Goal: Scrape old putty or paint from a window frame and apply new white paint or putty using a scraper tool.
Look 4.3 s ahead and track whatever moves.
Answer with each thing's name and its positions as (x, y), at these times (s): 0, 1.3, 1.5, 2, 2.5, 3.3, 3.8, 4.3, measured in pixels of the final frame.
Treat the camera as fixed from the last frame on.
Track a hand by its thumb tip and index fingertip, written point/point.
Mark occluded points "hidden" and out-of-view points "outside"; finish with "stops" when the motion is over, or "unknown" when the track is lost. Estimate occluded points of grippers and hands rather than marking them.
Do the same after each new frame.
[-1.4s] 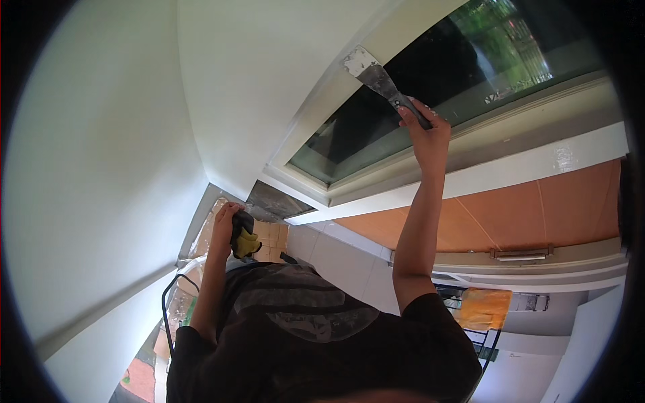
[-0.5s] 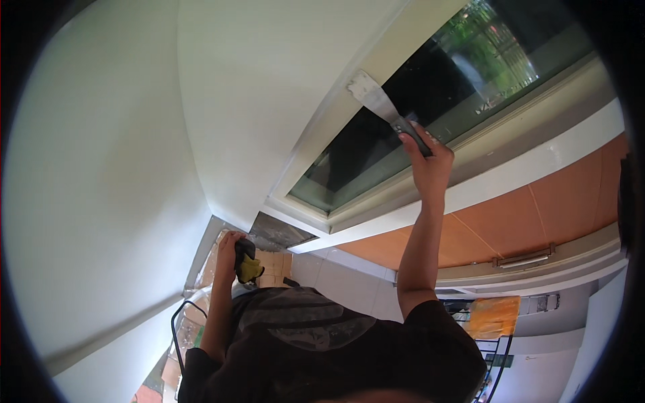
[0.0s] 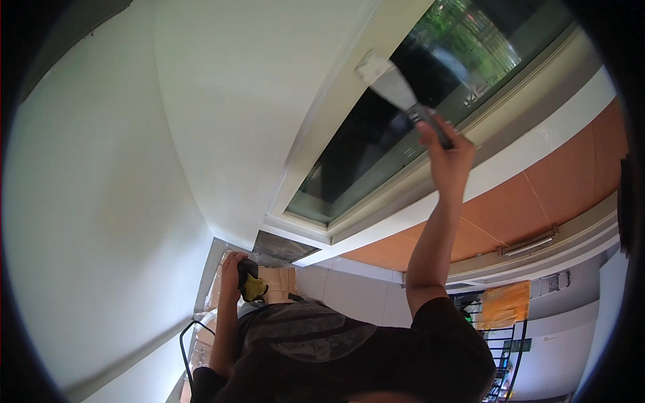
metal putty scraper with grey handle: (403, 97) (375, 128) (373, 125) (370, 127) (370, 126) (280, 270) (297, 301) (330, 330)
black and yellow rag: (251, 281) (245, 289) (243, 290) (241, 291) (240, 286) (261, 286) (301, 323) (329, 351)
left hand: (240, 255)/(246, 256) (234, 264)/(240, 265) (231, 264)/(238, 265) (230, 266)/(236, 267) (228, 262)/(235, 264) (243, 256)/(250, 258) (283, 303)/(284, 296) (309, 339)/(313, 340)
right hand: (417, 127)/(423, 112) (377, 155)/(380, 147) (373, 152)/(379, 145) (369, 153)/(375, 147) (369, 157)/(376, 149) (297, 283)/(289, 265) (309, 312)/(303, 306) (345, 336)/(338, 327)

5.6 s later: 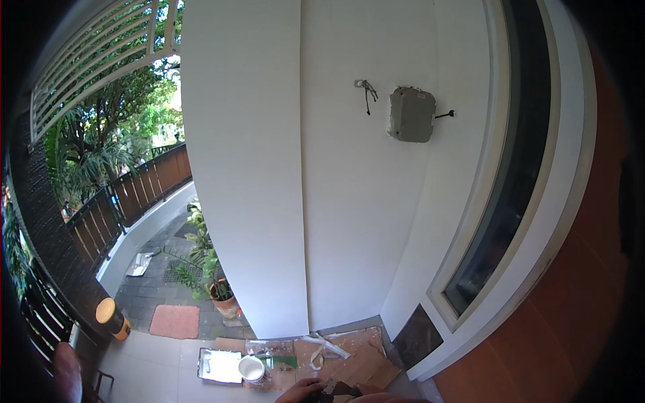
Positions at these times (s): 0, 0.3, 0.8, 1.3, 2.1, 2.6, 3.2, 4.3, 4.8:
metal putty scraper with grey handle: (346, 390) (350, 400) (340, 390) (356, 402) (371, 389) (396, 384) (530, 267) (523, 258) (522, 260)
black and yellow rag: (326, 396) outside (311, 401) outside (341, 391) (368, 384) (435, 371) (457, 360) (459, 361)
left hand: (321, 383)/(324, 380) (327, 397)/(334, 392) (318, 382)/(320, 386) (335, 390)/(338, 392) (351, 372)/(352, 376) (375, 363)/(377, 368) (439, 355)/(440, 360) (458, 347)/(459, 352) (459, 347)/(460, 353)
right hand: (353, 399)/(357, 388) outside/(353, 399) (344, 402)/(348, 394) outside (372, 400)/(376, 390) (395, 393)/(398, 380) (524, 283)/(535, 269) (520, 276)/(529, 262) (518, 278)/(528, 262)

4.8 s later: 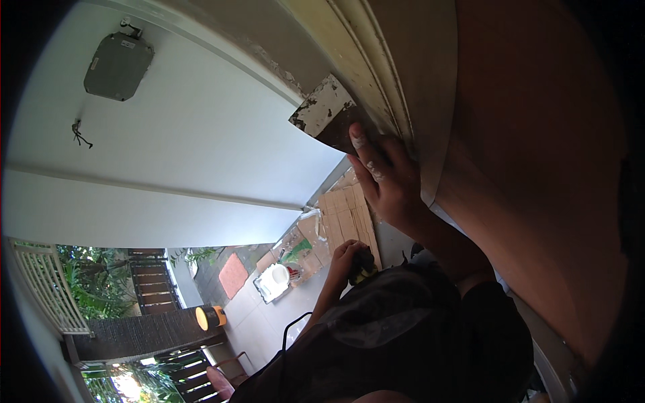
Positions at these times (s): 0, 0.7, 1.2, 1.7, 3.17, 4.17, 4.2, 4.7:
metal putty scraper with grey handle: (337, 125) (326, 110) (298, 84) (269, 52) outside hidden hidden hidden
black and yellow rag: (362, 264) (363, 264) (364, 262) (364, 259) (361, 254) (361, 254) (362, 254) (365, 250)
left hand: (358, 243)/(365, 248) (358, 243)/(366, 246) (360, 239)/(368, 242) (359, 238)/(368, 240) (356, 232)/(364, 234) (357, 235)/(365, 237) (357, 235)/(366, 236) (360, 230)/(369, 230)
right hand: (354, 163)/(350, 129) (349, 156)/(338, 118) (332, 136)/(315, 93) (311, 118)/(284, 61) (258, 73)/outside unknown

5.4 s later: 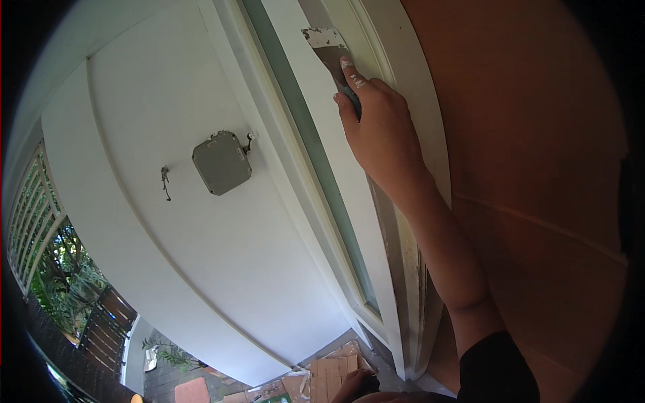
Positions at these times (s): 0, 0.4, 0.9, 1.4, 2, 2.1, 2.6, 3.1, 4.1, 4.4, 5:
metal putty scraper with grey handle: (335, 63) (315, 24) (314, 18) (307, 9) (303, 3) (303, 4) outside outside (340, 392) (349, 390) (365, 384)
black and yellow rag: (369, 385) (368, 385) (370, 385) (369, 386) (369, 383) (369, 383) (370, 388) (371, 393) outside outside (359, 396)
left hand: (367, 370)/(374, 374) (370, 375)/(370, 376) (373, 375)/(372, 375) (369, 376)/(370, 375) (369, 374)/(370, 375) (367, 374)/(368, 375) (360, 374)/(366, 376) (370, 377)/(374, 382) (339, 393)/(344, 395) (332, 385)/(337, 390) (340, 373)/(353, 381)
right hand: (344, 96)/(349, 68) (328, 50)/(334, 29) (324, 46)/(332, 25) (315, 35)/(325, 16) (313, 27)/(324, 14) (313, 25)/(322, 13) outside outside (359, 402)/(355, 390) (371, 399)/(372, 390) (384, 397)/(388, 385)

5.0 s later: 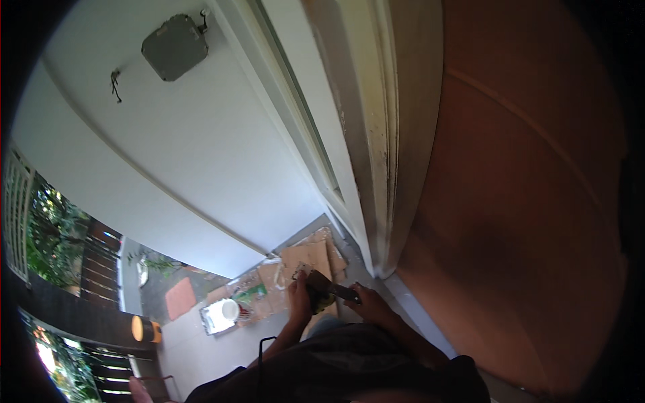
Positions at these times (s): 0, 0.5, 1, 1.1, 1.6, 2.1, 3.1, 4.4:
metal putty scraper with grey handle: (326, 285) (328, 282) (303, 282) (304, 281) (319, 270) (319, 267) (318, 272) (238, 267)
black and yellow rag: (319, 299) (321, 295) (310, 298) (309, 297) (319, 284) (314, 281) (312, 289) (234, 275)
left hand: (300, 271)/(314, 280) (307, 271)/(316, 278) (282, 277)/(291, 277) (282, 275)/(293, 276) (291, 260)/(305, 260) (285, 255)/(299, 254) (284, 271)/(296, 270) (226, 263)/(230, 263)
right hand: (345, 303)/(351, 289) (345, 302)/(353, 288) (328, 292)/(332, 278) (327, 291)/(331, 277) (343, 285)/(347, 272) (354, 283)/(355, 274) (359, 274)/(357, 280) (244, 273)/(247, 266)

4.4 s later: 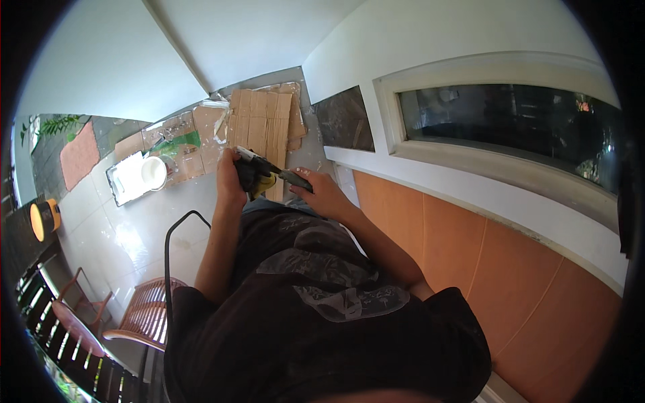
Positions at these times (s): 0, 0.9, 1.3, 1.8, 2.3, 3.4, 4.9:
metal putty scraper with grey handle: (270, 168) (263, 169) (254, 164) (222, 189) (213, 183) (182, 191) (194, 194)
black and yellow rag: (255, 178) (244, 175) (242, 173) (219, 197) (210, 195) (180, 187) (192, 188)
small paintbrush: hidden hidden hidden hidden hidden (152, 155) (151, 173)
left hand: (236, 151)/(245, 152) (231, 144)/(240, 147) (230, 143)/(241, 145) (191, 187)/(202, 182) (179, 196)/(191, 190) (174, 190)/(179, 187) (187, 190)/(191, 189)
right hand: (293, 187)/(292, 173) (275, 192)/(280, 177) (264, 191)/(268, 180) (245, 176)/(248, 173) (228, 174)/(232, 177) (151, 150)/(156, 146) (155, 168)/(158, 164)

